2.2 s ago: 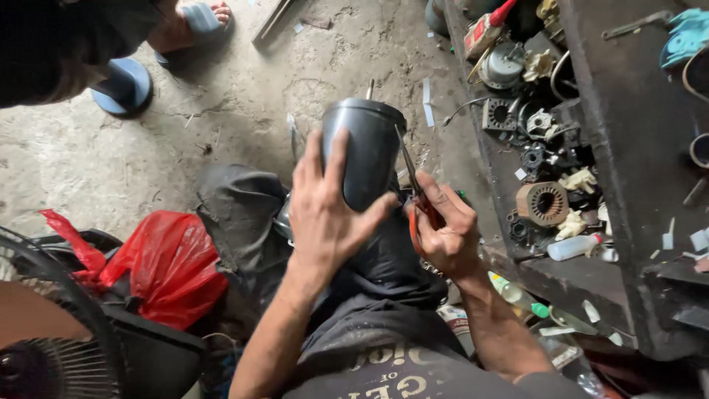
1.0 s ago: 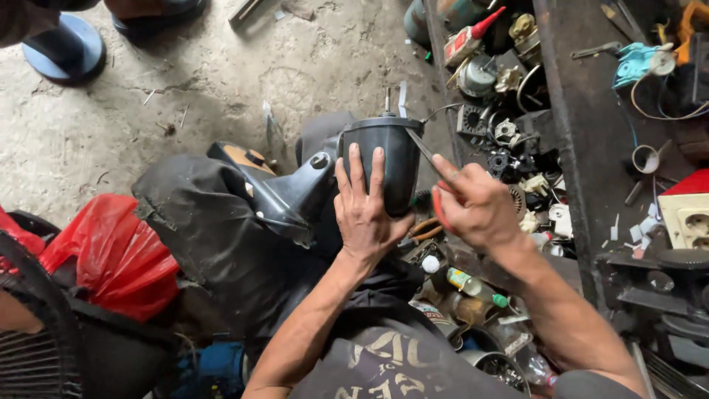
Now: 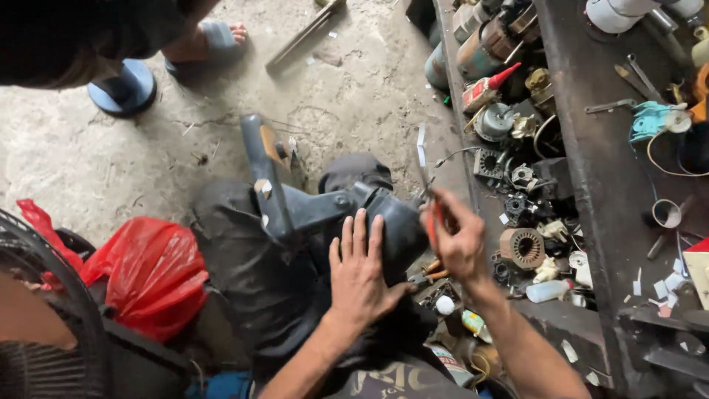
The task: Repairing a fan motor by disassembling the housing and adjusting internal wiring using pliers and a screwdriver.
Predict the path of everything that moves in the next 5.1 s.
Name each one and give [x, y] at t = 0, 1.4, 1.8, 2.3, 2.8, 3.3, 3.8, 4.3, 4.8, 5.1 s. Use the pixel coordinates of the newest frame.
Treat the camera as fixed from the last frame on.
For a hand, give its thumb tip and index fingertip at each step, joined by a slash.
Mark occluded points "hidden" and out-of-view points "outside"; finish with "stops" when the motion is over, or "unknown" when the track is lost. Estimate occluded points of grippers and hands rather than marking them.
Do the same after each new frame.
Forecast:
orange-handled scissors: [431, 205] [431, 226] [431, 254] [460, 251] [422, 254] hidden hidden hidden hidden hidden
black plastic motor cover: [397, 231] [390, 258] [395, 261] [403, 264] [378, 283] [370, 275] [442, 246] [457, 203] [414, 245] hidden
fan motor with wiring and mounting base: [332, 207] [324, 223] [333, 226] [333, 228] [316, 238] [391, 218] [351, 157] [260, 224] [260, 238] [256, 229]
left hand: [408, 292]/[380, 219] [393, 297]/[367, 228] [403, 294]/[371, 231] [412, 300]/[376, 228] [391, 245]/[388, 238] [403, 242]/[403, 199] [346, 186]/[318, 119] [248, 271]/[203, 217] [273, 303]/[219, 243] [281, 288]/[221, 242]
right hand: [424, 212]/[427, 190] [436, 235]/[413, 220] [429, 267]/[414, 242] [467, 261]/[446, 244] [418, 253]/[422, 237] [387, 309]/[399, 257] [461, 270]/[451, 261] [472, 200]/[490, 191] [405, 203]/[415, 190] [413, 185]/[419, 180]

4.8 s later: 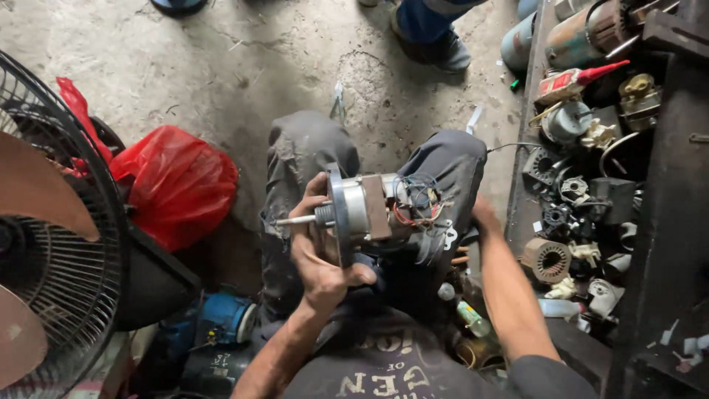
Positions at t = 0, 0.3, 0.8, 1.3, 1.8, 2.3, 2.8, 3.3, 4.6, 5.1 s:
fan motor with wiring and mounting base: [374, 207] [375, 197] [389, 203] [384, 197] [373, 183] [377, 183] [385, 178] [388, 177] [372, 185] [365, 190]
left hand: [381, 284]/[324, 199] [394, 272]/[329, 200] [412, 255]/[350, 207] [393, 252]/[342, 190] [374, 232]/[271, 183] [385, 209]/[369, 181] [394, 193]/[392, 173] [387, 180]/[383, 176] [348, 170]/[359, 157] [344, 152]/[349, 140]
right hand: [474, 185]/[488, 173] [493, 170]/[500, 166] [475, 187]/[483, 162] [410, 207]/[415, 161] [428, 179]/[428, 171] [431, 179]/[429, 155] [413, 170]/[413, 165] [427, 200]/[421, 186] [416, 199]/[417, 199] [415, 208]/[411, 208]

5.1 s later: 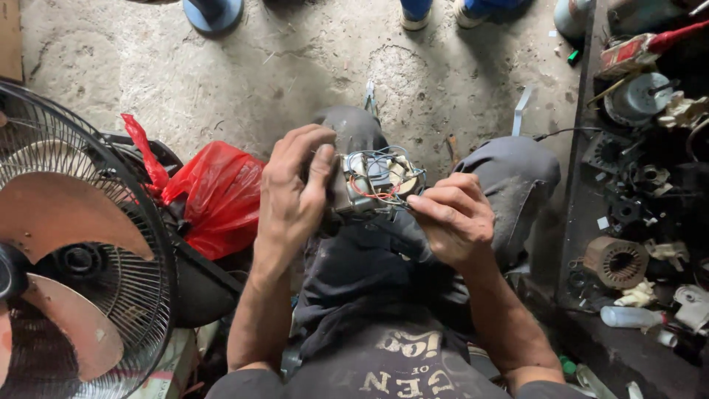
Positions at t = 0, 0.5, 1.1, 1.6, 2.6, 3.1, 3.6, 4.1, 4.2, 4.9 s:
fan motor with wiring and mounting base: [357, 183] [358, 192] [357, 191] [351, 190] [383, 180] [381, 184] [380, 184] [382, 172] [383, 173] [381, 185]
left hand: [331, 147]/[338, 134] [302, 179]/[330, 144] [289, 201]/[298, 216] [289, 201]/[292, 200] [386, 170]/[387, 173] [382, 165]/[379, 170] [380, 157]/[377, 166] [372, 147]/[373, 162] [375, 148]/[373, 162] [382, 210]/[385, 186]
right hand: [412, 201]/[405, 200] [418, 210]/[427, 203] [414, 213]/[423, 209] [413, 203]/[422, 197] [385, 181]/[398, 170] [377, 172]/[383, 165] [390, 170]/[389, 164] [389, 194]/[393, 187] [391, 195]/[396, 187] [394, 215]/[401, 204]

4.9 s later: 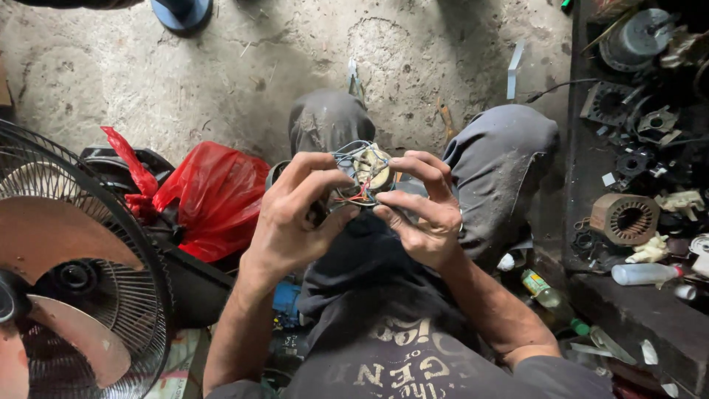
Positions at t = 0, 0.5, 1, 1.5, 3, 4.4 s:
fan motor with wiring and mounting base: [352, 180] [351, 178] [352, 185] [353, 187] [351, 187] [367, 167]
left hand: [357, 206]/[352, 181] [361, 194]/[368, 188] [350, 173]/[353, 179] [346, 172]/[347, 183] [359, 201]/[366, 196] [359, 187]/[354, 174]
right hand: [372, 207]/[377, 196] [370, 188]/[371, 183] [357, 176]/[362, 172] [356, 170]/[361, 172] [388, 207]/[400, 227] [402, 188]/[409, 155]

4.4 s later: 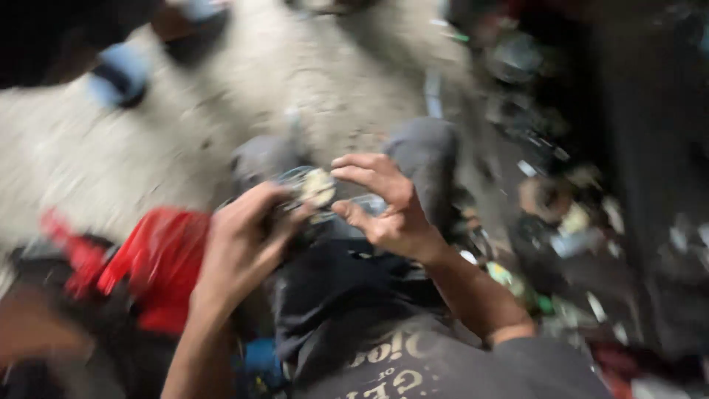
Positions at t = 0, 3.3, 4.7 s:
orange-handled scissors: hidden [478, 192] [348, 265]
fan motor with wiring and mounting base: [305, 194] [250, 231] [252, 233]
left hand: [302, 213]/[295, 202] [253, 249]/[244, 239] [234, 223]/[222, 203]
right hand: [341, 206]/[339, 176] [461, 194]/[470, 195] [333, 291]/[344, 298]

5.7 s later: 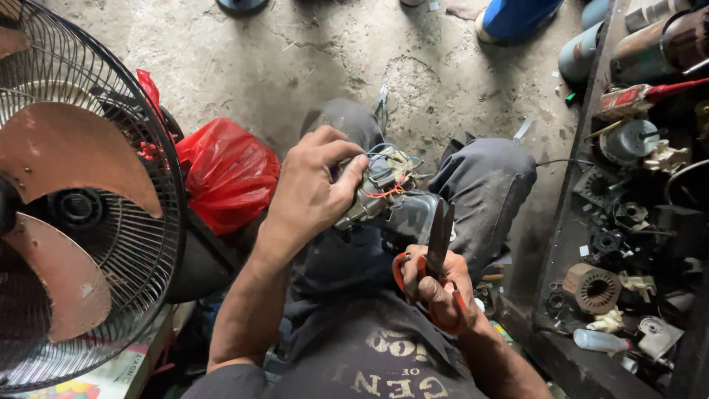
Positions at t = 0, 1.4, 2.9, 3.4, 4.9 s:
orange-handled scissors: [434, 266] [436, 228] [406, 217] [482, 229] [407, 265]
fan motor with wiring and mounting base: [371, 183] [374, 184] [378, 192] [380, 185] [394, 168]
left hand: [360, 160]/[361, 157] [361, 169]/[345, 165] [366, 182]/[365, 185] [381, 205]/[363, 195] [392, 195]/[396, 184]
right hand: [418, 282]/[412, 293] [420, 232]/[410, 261] [416, 208]/[394, 250] [423, 230]/[444, 223] [397, 273]/[402, 306]

